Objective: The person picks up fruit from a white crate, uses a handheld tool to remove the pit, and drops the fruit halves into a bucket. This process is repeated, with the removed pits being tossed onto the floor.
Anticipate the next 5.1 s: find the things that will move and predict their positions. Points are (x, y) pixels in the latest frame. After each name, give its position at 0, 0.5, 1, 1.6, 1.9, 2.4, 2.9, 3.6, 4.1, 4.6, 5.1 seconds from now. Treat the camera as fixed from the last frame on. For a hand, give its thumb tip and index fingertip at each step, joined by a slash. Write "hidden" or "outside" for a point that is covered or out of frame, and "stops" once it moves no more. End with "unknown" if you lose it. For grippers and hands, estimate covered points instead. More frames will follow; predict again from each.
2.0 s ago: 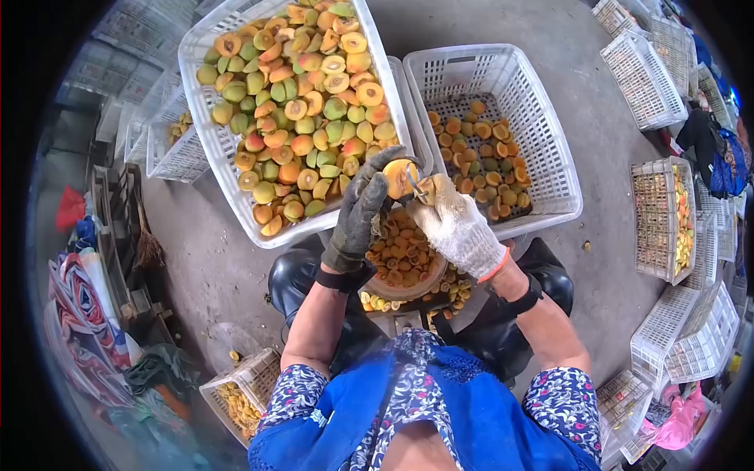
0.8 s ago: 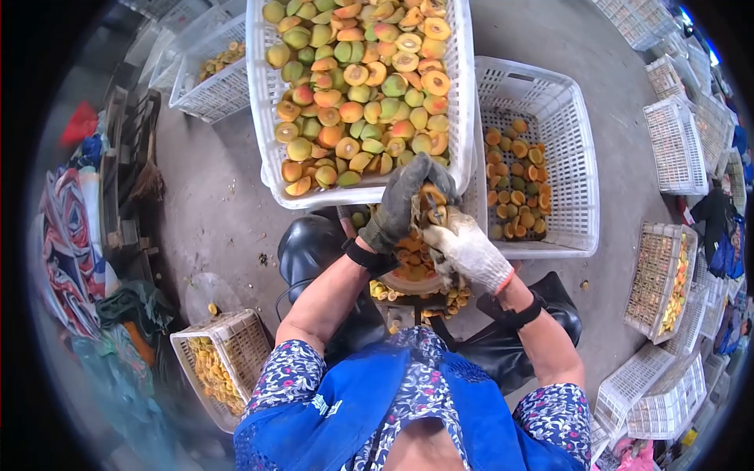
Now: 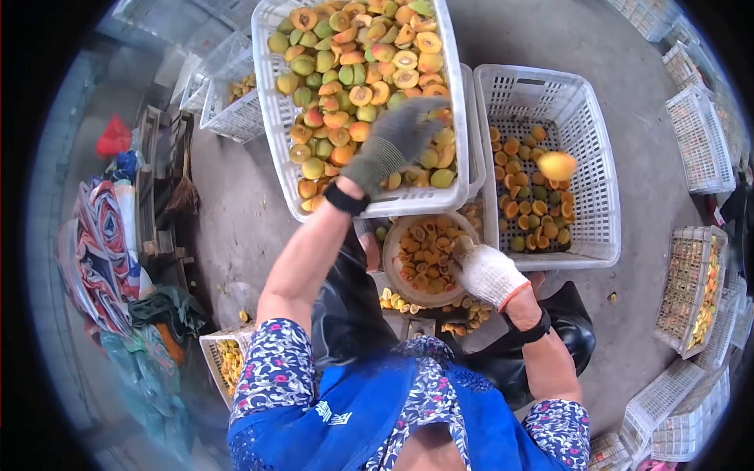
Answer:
metal pitting tool: (456, 261) (435, 226) (447, 218) (485, 169) (534, 191) (516, 179) (452, 195) (445, 191) (439, 222) (447, 255) (449, 215)
orange peach half: hidden hidden hidden (412, 144) (409, 156) (426, 158) (440, 170) (443, 173) (437, 198) (528, 158) hidden
left hand: (426, 122)/(432, 105) (369, 137)/(370, 133) (368, 117)/(362, 101) (407, 123)/(430, 127) (402, 129)/(428, 139) (437, 167)/(443, 158) (416, 139)/(454, 156) (411, 140)/(455, 157) (423, 154)/(447, 199) (407, 118)/(407, 102) (392, 146)/(398, 130)
right hand: (455, 268)/(462, 257) (442, 259)/(441, 249) (442, 254)/(451, 226) (484, 212)/(487, 205) (526, 218)/(519, 205) (500, 209)/(489, 208) (452, 227)/(449, 211) (450, 223)/(450, 215) (438, 245)/(445, 249) (444, 273)/(451, 265) (452, 246)/(447, 233)

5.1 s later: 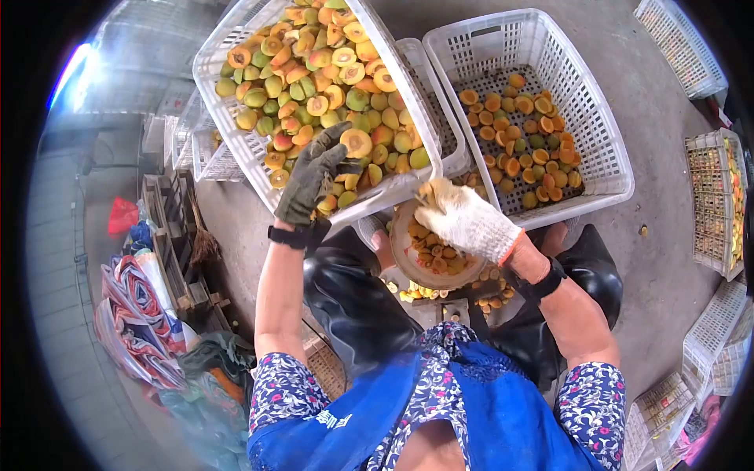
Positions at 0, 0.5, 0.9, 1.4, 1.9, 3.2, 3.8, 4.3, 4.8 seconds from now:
metal pitting tool: (424, 195) (420, 174) (414, 188) (406, 222) (432, 237) (433, 166) (419, 193) (420, 210) (454, 218)
yellow peach half: (356, 144) (407, 162) (403, 173) (395, 204) (430, 93) hidden hidden hidden hidden
green peach half: hidden hidden hidden hidden hidden (415, 150) (404, 181) (412, 195) (478, 47)
left hand: (345, 146)/(351, 128) (397, 171)/(402, 141) (380, 158)/(411, 149) (377, 166)/(402, 203) (346, 89)/(362, 70) (393, 144)/(421, 127) (379, 143)/(415, 162) (382, 153)/(409, 180) (373, 71)/(372, 69)
right hand: (437, 226)/(428, 214) (427, 213)/(420, 200) (420, 220)/(417, 209) (407, 242)/(407, 241) (440, 249)/(442, 243) (438, 199)/(435, 189) (415, 214)/(418, 219) (422, 231)/(422, 230) (459, 235)/(468, 231)

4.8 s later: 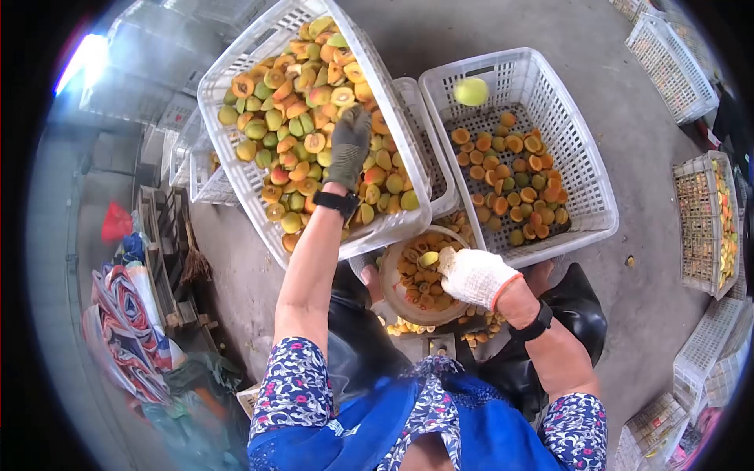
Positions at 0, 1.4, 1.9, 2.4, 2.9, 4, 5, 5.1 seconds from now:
metal pitting tool: (441, 259) (415, 208) (409, 219) (409, 266) (440, 264) (428, 200) (406, 235) (400, 251)
orange peach half: hidden (397, 188) (401, 205) (393, 248) (506, 146) hidden hidden hidden
yellow peach half: hidden hidden hidden hidden hidden (401, 177) (393, 224) (389, 238)
left hand: (370, 114)/(369, 111) (387, 194)/(384, 176) (367, 188)/(397, 183) (380, 217)/(408, 246) (340, 126)/(340, 119) (394, 189)/(390, 159) (360, 190)/(402, 210) (362, 200)/(398, 230)
right hand: (445, 276)/(454, 271) (417, 238)/(416, 226) (415, 252)/(411, 237) (422, 292)/(416, 289) (443, 276)/(441, 271) (422, 229)/(425, 210) (409, 261)/(407, 247) (409, 281)/(401, 267)

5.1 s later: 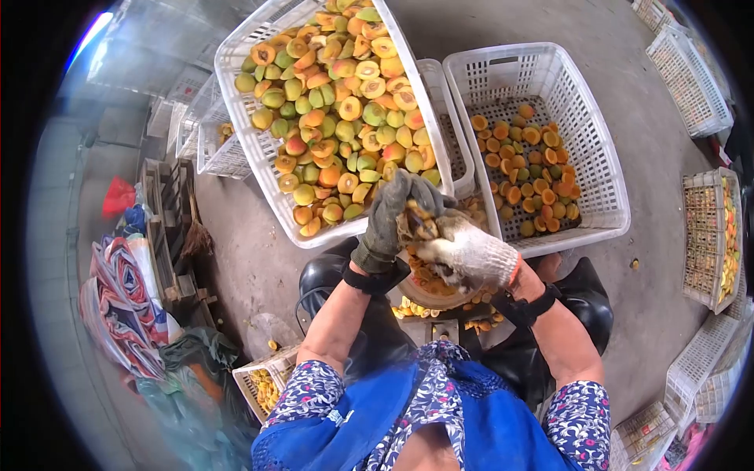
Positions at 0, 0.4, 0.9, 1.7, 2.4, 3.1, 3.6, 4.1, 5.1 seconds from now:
metal pitting tool: (423, 227) (458, 269) (463, 249) (464, 236) (444, 188) (443, 197) (433, 210) (427, 246) (427, 217)
yellow peach half: (416, 212) (385, 223) hidden hidden hidden hidden hidden hidden hidden
orange peach half: hidden hidden hidden hidden (413, 169) (433, 185) (424, 198) (426, 225) hidden
left hand: (391, 170)/(425, 205) (365, 182)/(393, 195) (357, 101)/(346, 101) (359, 118)/(338, 103) (412, 176)/(408, 150) (419, 177)/(434, 167) (404, 179)/(426, 176) (420, 198)/(445, 222) (360, 169)/(358, 150)
right hand: (431, 259)/(423, 244) (465, 281)/(468, 279) (468, 265)/(466, 258) (467, 249)/(467, 243) (447, 213)/(447, 205) (442, 226)/(439, 215) (433, 235)/(432, 229) (436, 269)/(429, 262) (435, 246)/(426, 234)

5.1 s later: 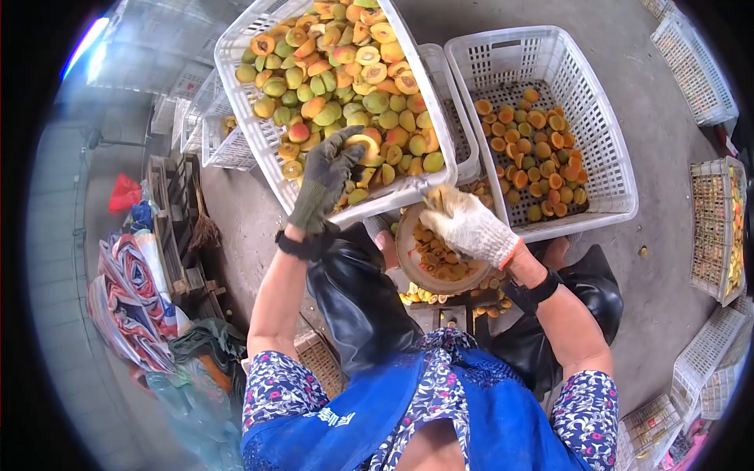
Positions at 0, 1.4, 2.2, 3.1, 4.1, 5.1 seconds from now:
metal pitting tool: (430, 199) (423, 202) (452, 243) (432, 178) (439, 254) (421, 181)
yellow peach half: (362, 148) (417, 188) (448, 93) hidden hidden hidden
orange peach half: hidden hidden hidden (423, 165) (432, 220) hidden
left hand: (362, 152)/(359, 133) (394, 152)/(427, 172) (368, 92)/(385, 84) (401, 152)/(419, 137) (426, 190)/(444, 209) (383, 159)/(392, 135)
right hand: (439, 228)/(429, 216) (428, 232)/(425, 222) (448, 257)/(453, 254) (435, 214)/(429, 199) (454, 267)/(451, 265) (431, 222)/(429, 208)

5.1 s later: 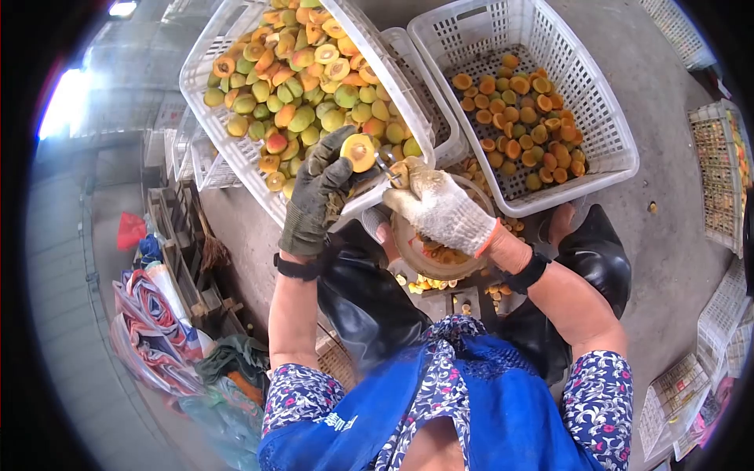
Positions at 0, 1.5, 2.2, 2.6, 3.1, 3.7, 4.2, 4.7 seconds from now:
metal pitting tool: (392, 172) (411, 222) (440, 204) (394, 172) (405, 176) (401, 209) (451, 220) (437, 208)
yellow peach half: (358, 153) (371, 179) hidden hidden hidden hidden hidden hidden
orange peach half: hidden hidden hidden (327, 162) (391, 162) (393, 191) (372, 126) hidden
left hand: (344, 158)/(354, 131) (332, 148)/(354, 162) (317, 165)/(319, 153) (315, 162)/(327, 137) (385, 159)/(391, 138) (360, 151)/(400, 179) (314, 112)/(366, 110) (342, 167)/(337, 161)
right hand: (410, 213)/(405, 199) (412, 248)/(416, 243) (451, 220)/(452, 214) (412, 211)/(406, 198) (417, 215)/(416, 199) (405, 235)/(410, 233) (466, 229)/(469, 229) (443, 234)/(438, 224)

